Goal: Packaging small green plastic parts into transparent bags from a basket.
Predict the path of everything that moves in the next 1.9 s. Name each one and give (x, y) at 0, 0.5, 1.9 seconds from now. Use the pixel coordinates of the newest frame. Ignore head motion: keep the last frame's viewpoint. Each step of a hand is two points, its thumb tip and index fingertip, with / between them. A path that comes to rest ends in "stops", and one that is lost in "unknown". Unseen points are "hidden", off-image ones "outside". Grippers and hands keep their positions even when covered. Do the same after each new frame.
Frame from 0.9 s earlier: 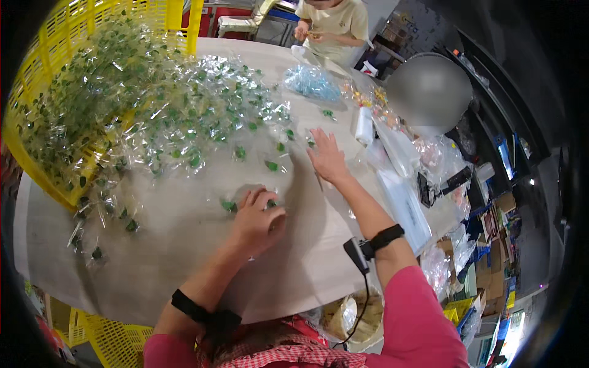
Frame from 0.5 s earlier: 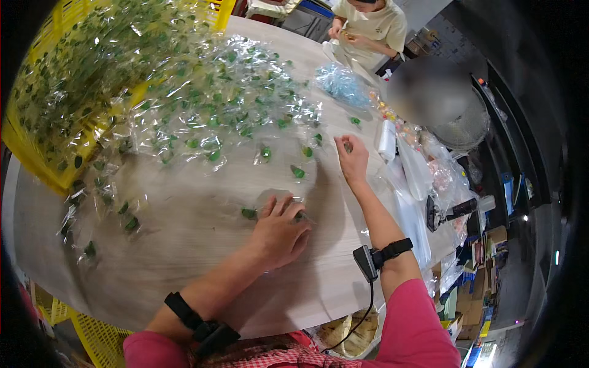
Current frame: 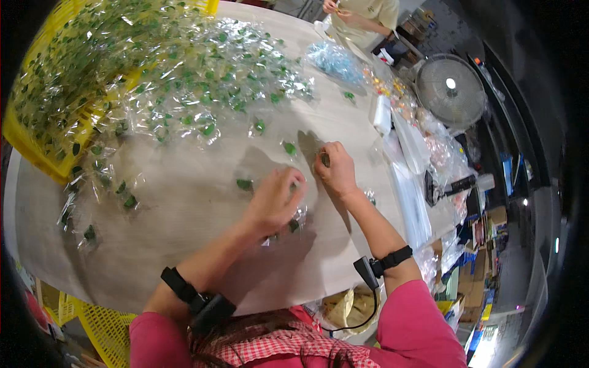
green part in clear bag: (325, 159) (382, 193) (336, 230)
green part in clear bag: (294, 224) (294, 224) (338, 234)
left hand: (305, 190)/(302, 183) (287, 187)/(296, 159) (317, 231)/(321, 216)
right hand: (319, 157)/(324, 153) (371, 195)/(377, 181) (330, 237)/(331, 218)

